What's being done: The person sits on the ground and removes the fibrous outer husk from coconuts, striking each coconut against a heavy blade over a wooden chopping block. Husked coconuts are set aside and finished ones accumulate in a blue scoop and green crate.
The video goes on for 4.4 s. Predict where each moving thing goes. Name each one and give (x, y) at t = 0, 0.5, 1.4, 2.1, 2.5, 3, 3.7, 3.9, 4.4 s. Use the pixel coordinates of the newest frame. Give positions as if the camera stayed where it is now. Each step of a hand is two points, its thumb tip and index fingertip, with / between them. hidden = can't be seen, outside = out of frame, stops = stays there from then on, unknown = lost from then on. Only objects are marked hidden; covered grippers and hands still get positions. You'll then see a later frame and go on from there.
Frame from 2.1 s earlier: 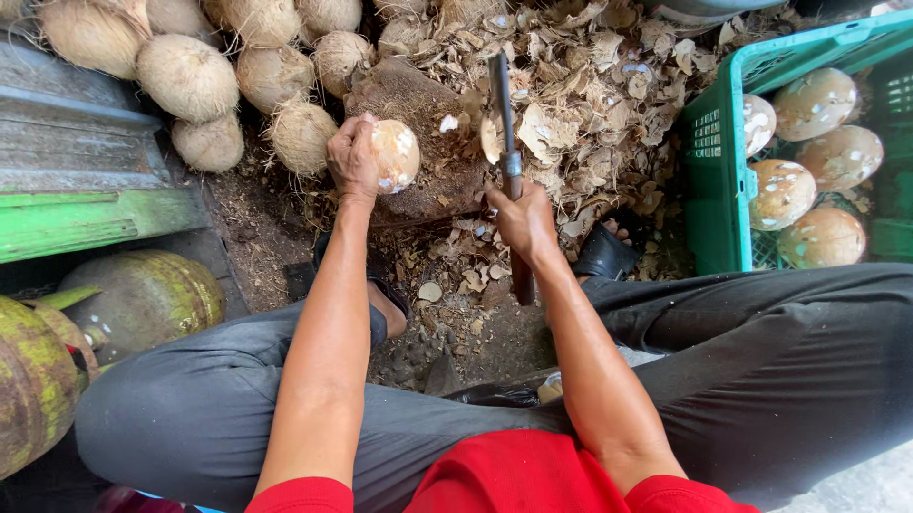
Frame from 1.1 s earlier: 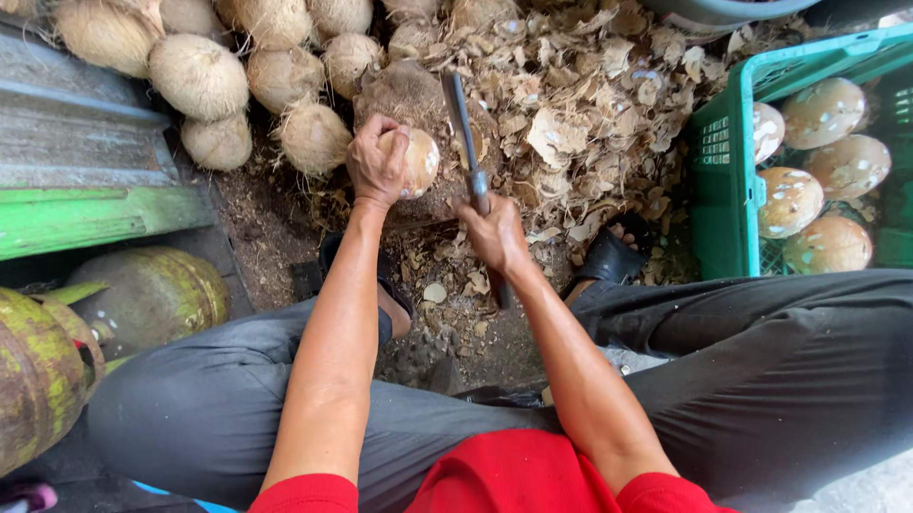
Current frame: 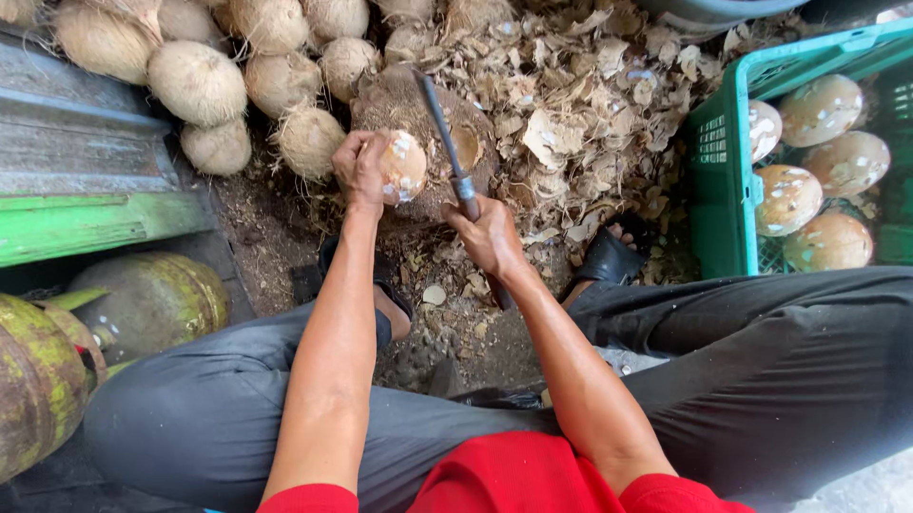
cleaver with wooden handle: (462, 185) (453, 202) (481, 180) (496, 187) (493, 180) (524, 150) (548, 147) (546, 147) (456, 193)
peeled tan coconut with white spots: (395, 165) (397, 164) (416, 156) (420, 156) (422, 157) (49, 244) (189, 439) (184, 442) (170, 435)
left hand: (379, 131)/(384, 143) (377, 133)/(376, 150) (395, 119)/(389, 148) (394, 117)/(395, 146) (438, 129)/(396, 132) (69, 255)/outside (187, 416)/(160, 440) (183, 424)/(150, 450) (169, 419)/(129, 437)
right hand: (447, 211)/(462, 230) (444, 229)/(452, 243) (466, 200)/(483, 223) (485, 207)/(487, 221) (481, 204)/(489, 217) (499, 176)/(509, 190) (519, 168)/(531, 182) (516, 171)/(527, 183) (456, 220)/(469, 229)

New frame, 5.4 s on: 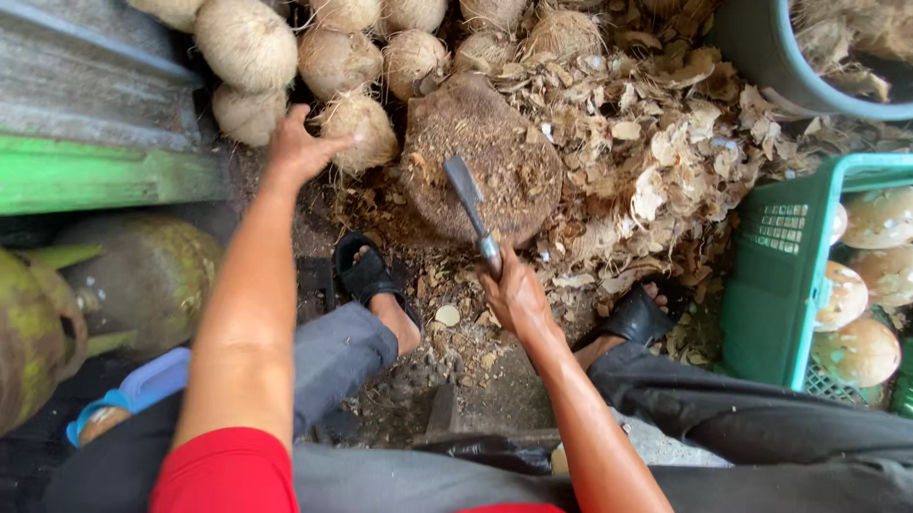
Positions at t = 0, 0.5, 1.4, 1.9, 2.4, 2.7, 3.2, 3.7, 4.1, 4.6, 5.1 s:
cleaver with wooden handle: (486, 245) (478, 253) (603, 228) (560, 238) (592, 218) (541, 244) (539, 225) (559, 212) (528, 227) (519, 217) (600, 210)
fibrous husked coconut: (357, 133) (355, 138) (479, 166) (474, 162) (487, 168) (480, 169) (472, 167) (471, 160) (461, 158) (436, 172) (437, 169)
left hand: (355, 141)/(301, 106) (364, 132)/(294, 135) (480, 129)/(433, 110) (459, 104)/(434, 121) (487, 119)/(447, 123) (484, 138)/(451, 128) (478, 137)/(450, 134) (459, 115)/(435, 121) (429, 107)/(422, 127) (396, 125)/(406, 109) (447, 130)/(409, 105)
right hand: (482, 270)/(496, 255) (470, 285)/(483, 271) (551, 209)/(558, 219) (526, 222)/(531, 239) (546, 210)/(553, 239) (515, 226)/(513, 240) (502, 227)/(505, 243) (516, 215)/(521, 236) (496, 226)/(500, 247) (493, 229)/(497, 242) (525, 201)/(546, 145)

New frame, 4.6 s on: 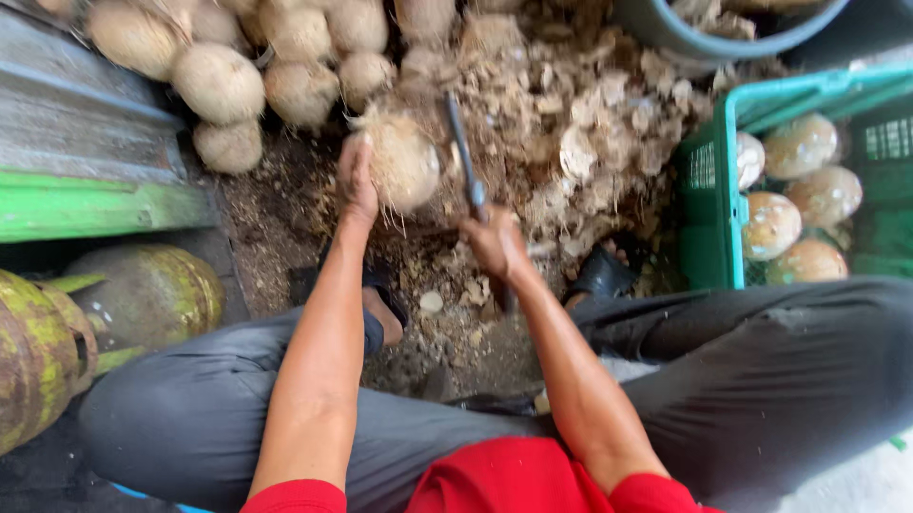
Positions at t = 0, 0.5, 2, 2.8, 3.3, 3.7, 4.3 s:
cleaver with wooden handle: (475, 194) (537, 170) (537, 170) (554, 135) (473, 193) (470, 205) (498, 181)
fibrous husked coconut: (395, 164) (398, 160) (395, 135) (411, 153) stops
piece of coconut husk: hidden (444, 145) (688, 34) hidden hidden hidden hidden
left hand: (360, 137)/(370, 126) (406, 135)/(370, 120) (428, 149)/(367, 90) (390, 111)/(374, 127) (390, 116)/(387, 130) stops
right hand: (462, 218)/(468, 230) (486, 186)/(491, 131) (640, 93)/(657, 55) (548, 179)/(562, 162) (483, 203)/(488, 212) (472, 209)/(483, 221) (487, 201)/(498, 207)

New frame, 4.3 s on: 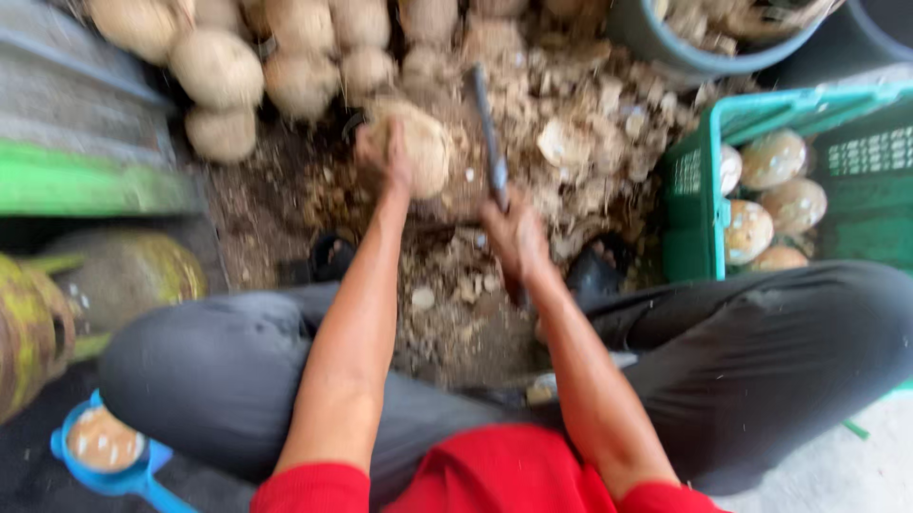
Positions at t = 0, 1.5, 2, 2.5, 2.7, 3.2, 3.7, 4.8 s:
cleaver with wooden handle: (498, 175) (481, 188) (501, 173) (516, 172) (473, 189) (506, 173) (485, 194) (526, 171)
left hand: (392, 110)/(382, 123) (395, 110)/(405, 128) (401, 111)/(406, 129) (403, 114)/(403, 124) (408, 116)/(405, 127) (405, 115)/(403, 128) (406, 116)/(405, 131) (397, 108)/(408, 114)
right hand: (482, 198)/(492, 205) (479, 208)/(487, 223) (483, 198)/(493, 223) (481, 195)/(486, 214) (465, 203)/(479, 224) (478, 192)/(486, 217) (474, 207)/(477, 222) (475, 180)/(487, 207)

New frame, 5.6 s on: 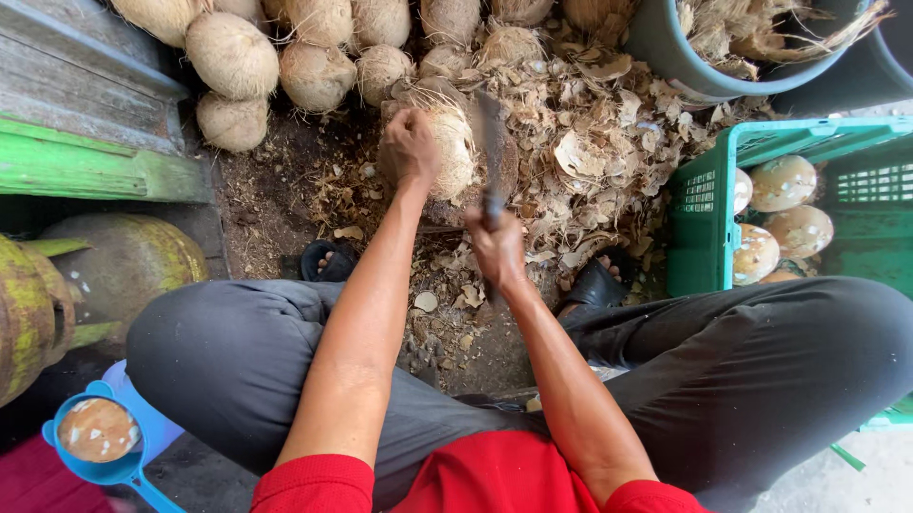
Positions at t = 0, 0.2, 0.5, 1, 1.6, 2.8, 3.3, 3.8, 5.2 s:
cleaver with wooden handle: (492, 204) (509, 184) (493, 194) (528, 180) (504, 191) (516, 188) (549, 183) (501, 200) (490, 199)
left hand: (414, 111)/(420, 122) (412, 111)/(423, 124) (415, 115)/(426, 132) (418, 115)/(428, 134) (424, 116)/(433, 136) (424, 114)/(427, 129) (418, 115)/(422, 132) stops
right hand: (471, 206)/(481, 234) (475, 201)/(490, 231) (471, 203)/(481, 230) (487, 192)/(494, 221) (477, 205)/(489, 227) (494, 203)/(494, 222) (498, 198)/(501, 223) (482, 203)/(485, 222) (476, 209)/(486, 234)

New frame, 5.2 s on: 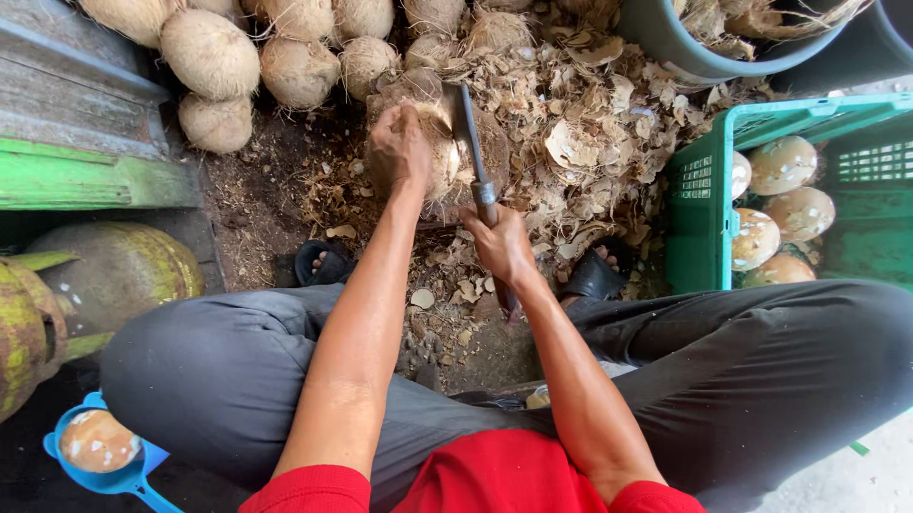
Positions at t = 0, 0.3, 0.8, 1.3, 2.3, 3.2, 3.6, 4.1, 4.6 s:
cleaver with wooden handle: (484, 192) (509, 189) (488, 192) (490, 181) (454, 214) (500, 171) (482, 187) (498, 171) (470, 200)
fibrous husked coconut: (418, 148) (421, 150) (424, 145) (421, 146) (377, 168) (411, 147) (407, 153) (415, 151) (404, 155)
left hand: (402, 111)/(409, 119) (406, 113)/(413, 123) (412, 108)/(418, 116) (412, 106)/(411, 111) (357, 130)/(353, 134) (392, 109)/(388, 117) (390, 111)/(390, 119) (399, 115)/(391, 120) (413, 123)/(372, 125)
right hand: (469, 204)/(481, 228) (471, 196)/(484, 226) (468, 210)/(480, 232) (469, 210)/(487, 224) (439, 240)/(462, 251) (479, 197)/(484, 213) (465, 205)/(477, 228) (471, 197)/(477, 216) (454, 224)/(465, 240)

